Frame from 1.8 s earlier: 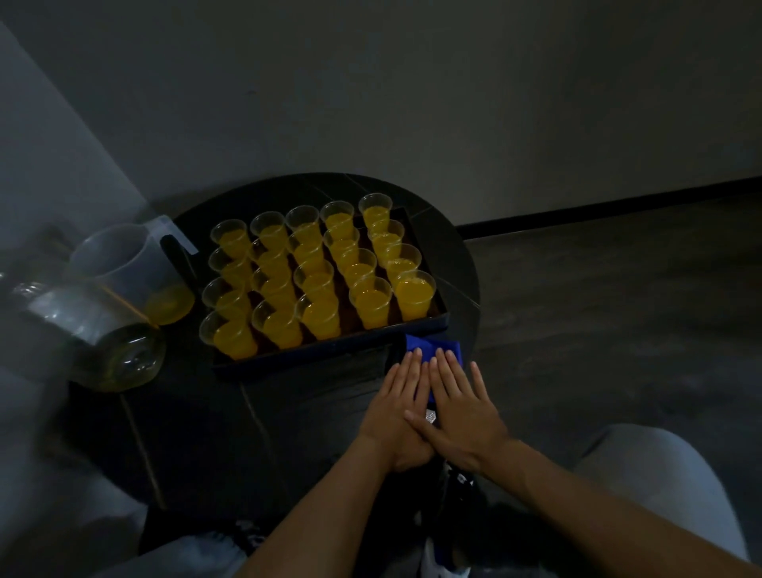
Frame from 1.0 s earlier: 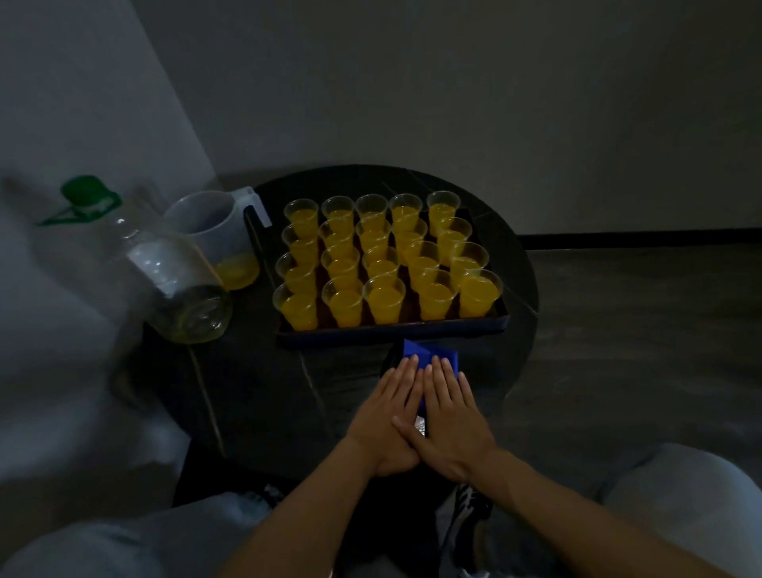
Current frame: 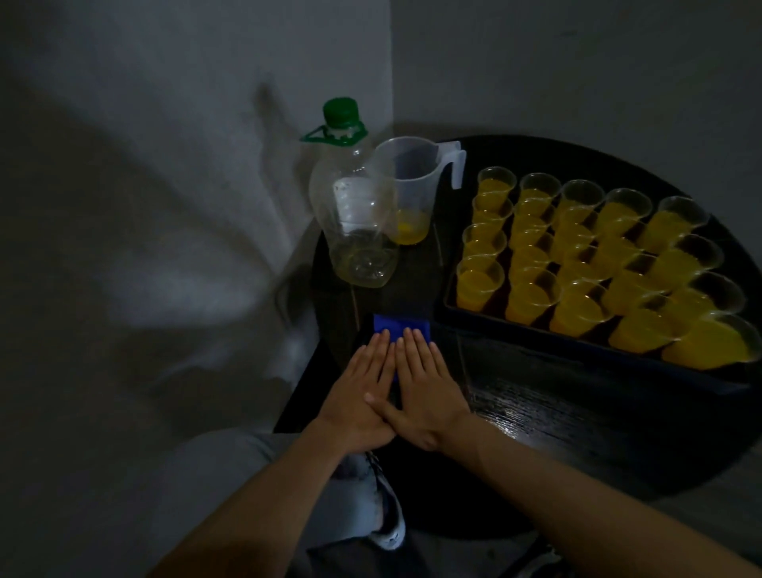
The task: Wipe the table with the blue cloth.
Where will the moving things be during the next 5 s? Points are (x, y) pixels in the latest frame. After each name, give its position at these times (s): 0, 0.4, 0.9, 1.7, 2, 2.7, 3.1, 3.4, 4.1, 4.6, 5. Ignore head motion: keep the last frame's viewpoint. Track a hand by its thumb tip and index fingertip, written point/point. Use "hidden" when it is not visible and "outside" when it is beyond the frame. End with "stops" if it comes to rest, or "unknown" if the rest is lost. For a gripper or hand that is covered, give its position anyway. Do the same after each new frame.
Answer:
blue and black cloth: (400, 333) (359, 325) (390, 357) (549, 386) (643, 400) (684, 446) (600, 442) (528, 425) (406, 372) (395, 371) (397, 379)
left hand: (408, 408)/(396, 341) (369, 396)/(353, 332) (419, 433)/(385, 366) (563, 477)/(544, 392) (661, 502)/(632, 404) (662, 550)/(671, 452) (576, 544)/(588, 455) (513, 529)/(522, 442) (398, 468)/(396, 385) (337, 449)/(372, 396) (367, 442)/(387, 422)
right hand: (368, 394)/(399, 336) (330, 386)/(357, 331) (371, 427)/(389, 362) (528, 448)/(548, 390) (622, 454)/(636, 402) (638, 499)/(675, 448) (542, 499)/(589, 453) (472, 492)/(517, 446) (354, 436)/(397, 377) (383, 457)/(396, 397) (400, 449)/(400, 411)

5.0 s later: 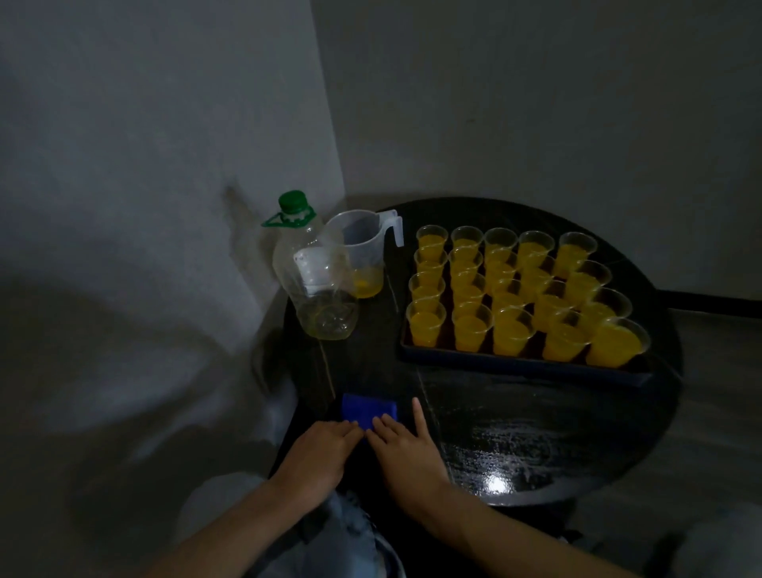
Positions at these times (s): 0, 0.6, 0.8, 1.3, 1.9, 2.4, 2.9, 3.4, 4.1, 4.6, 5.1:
blue and black cloth: (368, 416) (400, 436) (423, 430) (531, 393) (568, 303) (515, 251) (517, 235) (516, 224) (488, 196) (488, 184) (544, 237)
left hand: (347, 480)/(363, 457) (388, 439)/(398, 429) (420, 434)/(424, 428) (531, 367)/(535, 364) (549, 257)/(559, 278) (484, 186)/(502, 201) (479, 182)/(483, 191) (518, 200)/(515, 186) (389, 156)/(397, 161) (386, 149)/(390, 151) (504, 213)/(516, 248)
right hand: (378, 482)/(375, 446) (417, 432)/(409, 429) (429, 410)/(431, 420) (531, 336)/(531, 355) (606, 272)/(578, 255) (573, 294)/(557, 247) (549, 224)/(540, 226) (542, 151)/(524, 169) (589, 149)/(575, 142) (615, 121)/(619, 129) (555, 74)/(573, 61)

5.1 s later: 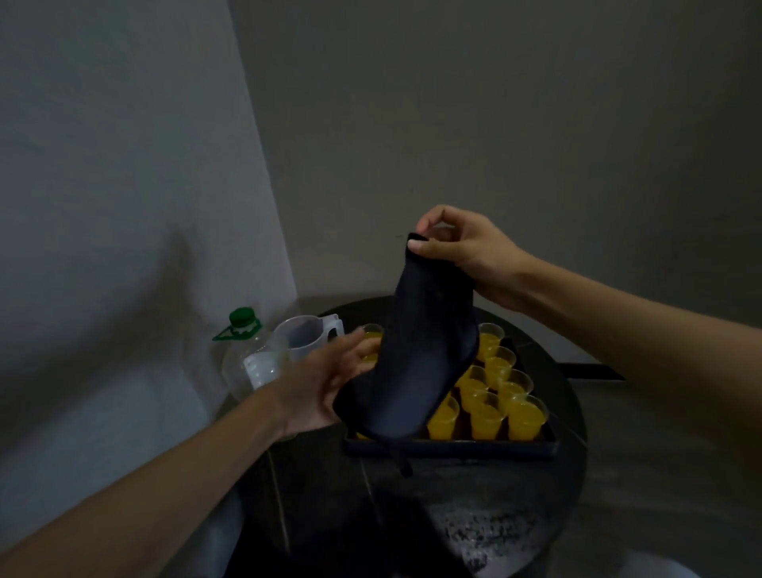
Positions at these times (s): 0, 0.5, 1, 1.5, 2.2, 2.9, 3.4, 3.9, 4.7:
blue and black cloth: (417, 346) (440, 346) (416, 326) (412, 347) (396, 297) (394, 312) (409, 333) (433, 363) (458, 265)
left hand: (382, 334)/(405, 353) (434, 333)/(449, 318) (399, 296)/(405, 275) (392, 322)/(396, 295) (362, 278)/(378, 259) (357, 284)/(372, 287) (370, 299)/(378, 288) (406, 351)/(412, 341) (441, 259)/(442, 259)
right hand: (409, 245)/(417, 238) (420, 249)/(420, 240) (462, 299)/(434, 369) (418, 323)/(405, 311) (460, 289)/(434, 299) (463, 323)/(445, 327) (408, 322)/(419, 317) (426, 341)/(424, 338) (466, 256)/(460, 259)

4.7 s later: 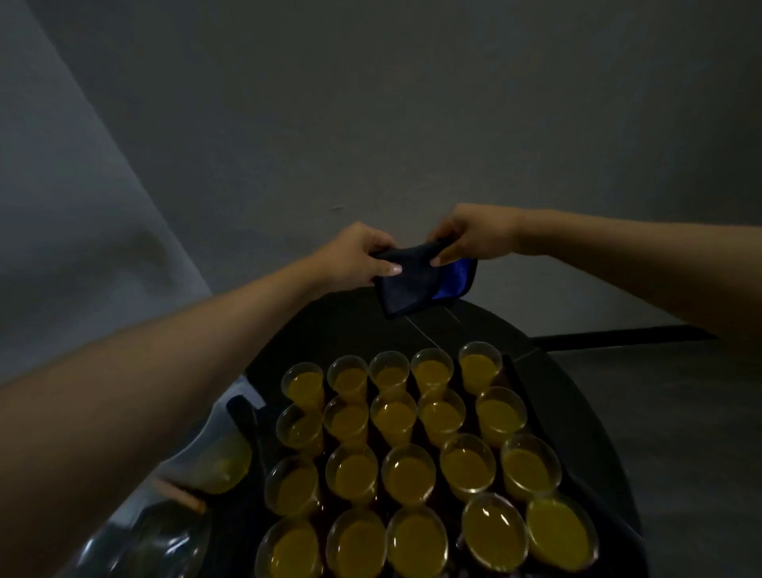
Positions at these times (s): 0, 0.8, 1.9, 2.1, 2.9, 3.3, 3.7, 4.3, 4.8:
blue and black cloth: (424, 278) (421, 338) (413, 341) stops
left hand: (395, 269)/(398, 268) (396, 342)/(413, 335) (362, 310)/(393, 298) (366, 297)/(387, 274) (294, 355)/(317, 291) (282, 427)/(297, 344) (254, 487)/(265, 397) (221, 531)/(220, 445) (241, 524)/(228, 457)
right hand: (437, 260)/(428, 264) (439, 334)/(420, 332) (443, 314)/(406, 302) (450, 298)/(408, 278) (465, 320)/(394, 285) (473, 372)/(392, 318) (515, 407)/(439, 335) (535, 430)/(493, 351) (537, 422)/(504, 355)

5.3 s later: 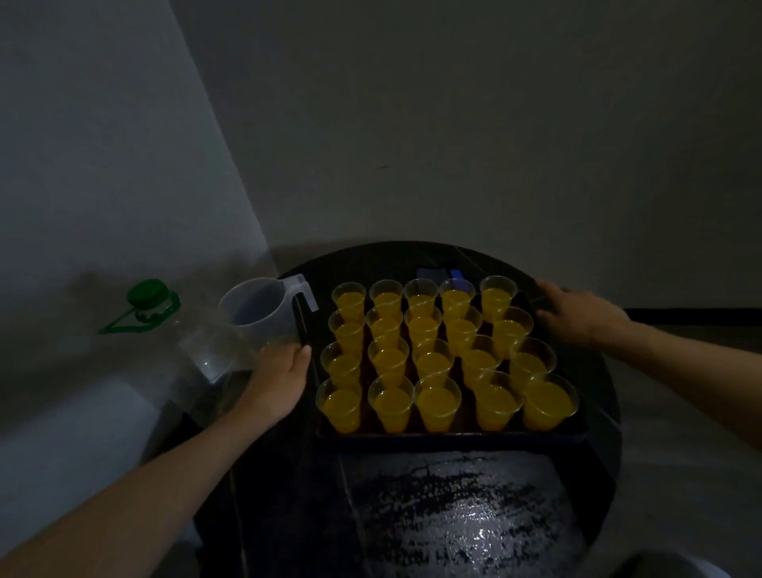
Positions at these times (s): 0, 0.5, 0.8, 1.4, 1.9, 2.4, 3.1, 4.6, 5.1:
dark tray of juice cups: (435, 360) (435, 360) (435, 360) (435, 360) (432, 361) (432, 360) (433, 360) (431, 351) (428, 342)
left hand: (307, 345)/(312, 369) (302, 363)/(313, 370) (327, 376)/(334, 376) (332, 359)/(335, 364) (334, 359)/(335, 368) (336, 361)/(331, 371) (337, 359)/(332, 370) (337, 352)/(330, 365) (338, 342)/(329, 355)
right hand: (538, 312)/(538, 276) (544, 339)/(549, 331) (543, 349)/(548, 337) (526, 345)/(536, 348) (524, 344)/(535, 350) (527, 343)/(536, 350) (526, 343)/(536, 350) (524, 335)/(533, 344) (520, 326)/(530, 337)

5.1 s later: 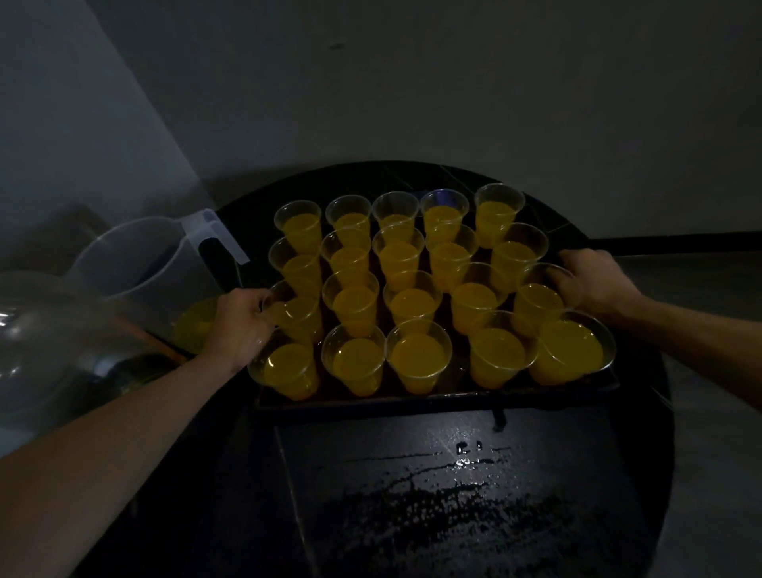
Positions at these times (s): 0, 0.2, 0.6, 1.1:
left hand: (288, 305)/(276, 325) (286, 305)/(285, 317) (283, 298)/(288, 311) (269, 295)/(285, 304)

